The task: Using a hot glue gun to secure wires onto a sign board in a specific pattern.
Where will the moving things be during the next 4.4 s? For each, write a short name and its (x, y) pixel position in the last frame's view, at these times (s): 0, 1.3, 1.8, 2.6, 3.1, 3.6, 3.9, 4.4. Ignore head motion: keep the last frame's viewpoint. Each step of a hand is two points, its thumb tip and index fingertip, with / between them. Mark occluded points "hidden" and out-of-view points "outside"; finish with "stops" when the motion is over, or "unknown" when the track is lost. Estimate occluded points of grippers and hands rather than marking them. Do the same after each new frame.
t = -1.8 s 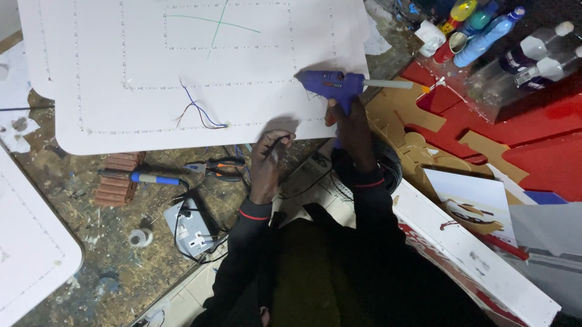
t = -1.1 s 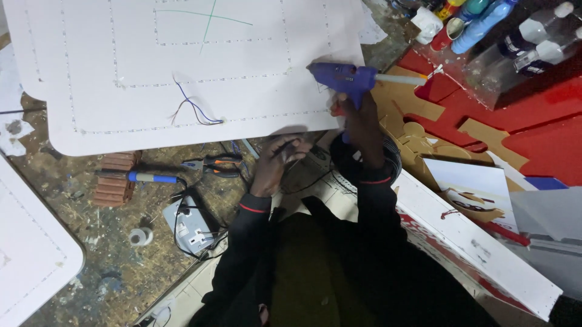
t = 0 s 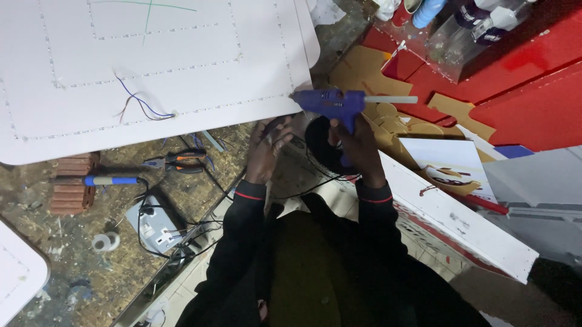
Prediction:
purple hot glue gun: (335, 104) (327, 96) (326, 75) (251, 15) (246, 15) outside outside outside
left hand: (278, 126)/(280, 118) (281, 127)/(286, 118) (273, 115)/(278, 108) (218, 60)/(197, 36) (223, 58)/(206, 41) (220, 57)/(206, 40) (216, 47)/(195, 28) (210, 40)/(190, 29)
right hand: (331, 117)/(333, 128) (330, 111)/(329, 118) (328, 88)/(325, 96) (250, 27)/(253, 34) (243, 28)/(249, 37) outside/(294, 2) outside outside

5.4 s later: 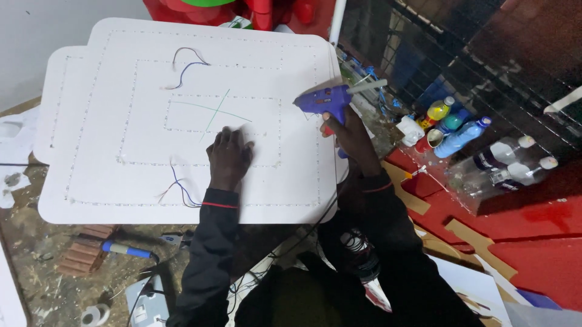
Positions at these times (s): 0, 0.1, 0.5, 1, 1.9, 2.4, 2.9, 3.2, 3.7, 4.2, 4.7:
purple hot glue gun: (328, 101) (323, 101) (316, 88) (203, 101) (185, 108) (200, 104) (202, 101) (186, 105) (189, 100) (216, 88) (211, 88)
left hand: (252, 142)/(240, 131) (253, 142)/(240, 132) (249, 147)/(236, 135) (218, 147)/(202, 137) (216, 144)/(204, 138) stops
right hand: (326, 114)/(327, 112) (322, 114)/(322, 111) (327, 100)/(318, 99) (205, 106)/(207, 110) (183, 120)/(193, 121) (197, 114)/(205, 113) (201, 107)/(205, 108) (184, 116)/(193, 115) (186, 108)/(195, 107) (214, 89)/(219, 92) (205, 97)/(212, 97)

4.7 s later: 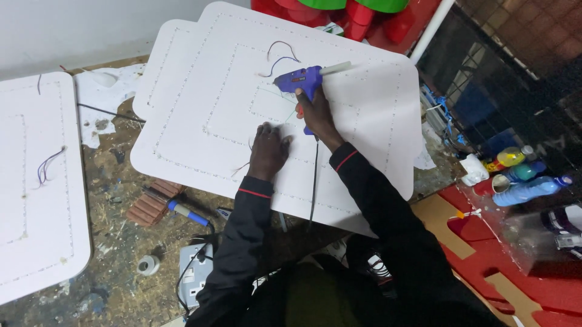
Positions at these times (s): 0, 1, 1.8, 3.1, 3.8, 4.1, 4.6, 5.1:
purple hot glue gun: (303, 82) (402, 119) (425, 112) (404, 76) (408, 79) (409, 78) (417, 70) (410, 54)
left hand: (290, 137)/(279, 129) (313, 138)/(299, 126) (316, 149)/(306, 145) (337, 104)/(333, 95) (340, 103)/(333, 97) (341, 102)/(333, 94) (343, 92)/(335, 82) (338, 91)/(332, 81)
right hand: (297, 89)/(300, 90) (414, 125)/(403, 126) (435, 122)/(422, 107) (404, 79)/(402, 79) (409, 84)/(409, 83) (409, 84)/(407, 83) (418, 75)/(413, 77) (410, 57)/(409, 61)

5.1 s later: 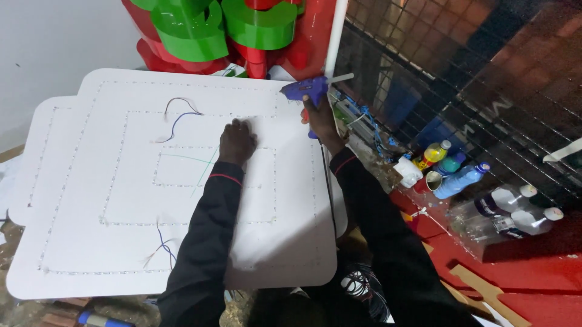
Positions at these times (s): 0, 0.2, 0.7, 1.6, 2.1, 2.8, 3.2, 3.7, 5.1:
purple hot glue gun: (307, 90) (308, 90) (337, 93) (335, 99) (347, 108) (351, 161) (344, 160) (350, 175) (365, 196)
left hand: (253, 135)/(244, 126) (254, 133)/(245, 126) (254, 133)/(244, 125) (249, 133)/(240, 123) (247, 132)/(239, 123) (284, 173)/(279, 156) (289, 180)/(287, 165) (292, 187)/(288, 169) (282, 224)/(271, 203)
right hand: (307, 93)/(310, 95) (304, 96)/(307, 97) (338, 97)/(339, 101) (333, 102)/(334, 104) (348, 111)/(347, 118) (351, 169)/(351, 174) (344, 170)/(344, 168) (350, 180)/(355, 181) (376, 209)/(372, 214)

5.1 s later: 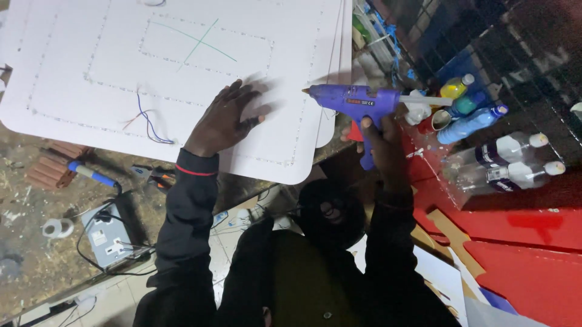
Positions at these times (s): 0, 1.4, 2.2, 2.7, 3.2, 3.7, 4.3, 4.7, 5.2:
purple hot glue gun: (358, 102) outside outside outside outside outside outside stops
left hand: (266, 116)/(260, 95) (234, 26)/(229, 17) (233, 31)/(229, 18) (226, 35)/(225, 25) (201, 50)/(199, 40) (187, 29)/(186, 12) (149, 27)/(150, 9) (157, 39)/(159, 25) (154, 40)/(162, 30)
right hand: (366, 116)/(361, 125) outside outside outside outside outside outside outside outside/(220, 2)

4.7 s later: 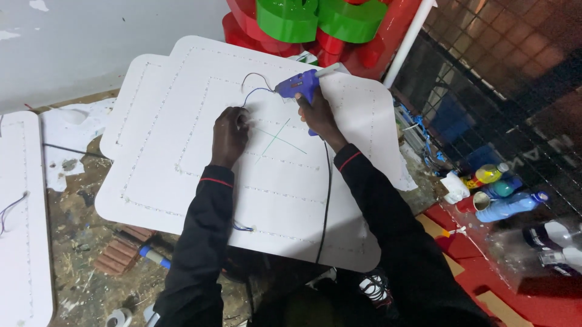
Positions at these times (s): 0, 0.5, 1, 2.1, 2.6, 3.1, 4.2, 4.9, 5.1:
purple hot glue gun: (300, 85) (300, 87) (300, 87) (286, 102) (243, 111) (240, 126) (188, 103) (180, 96) (174, 96)
left hand: (244, 126)/(248, 115) (242, 126)/(251, 119) (240, 129)/(245, 121) (217, 137)/(223, 131) (177, 159)/(176, 151) (163, 169)/(168, 166) (95, 177)/(96, 177) (104, 166)/(121, 149) (117, 146)/(124, 143)
right hand: (296, 93)/(302, 95) (296, 94)/(301, 98) (296, 92)/(301, 96) (282, 113)/(288, 104) (241, 124)/(248, 115) (243, 139)/(244, 131) (189, 116)/(190, 103) (174, 107)/(186, 94) (169, 107)/(179, 91)

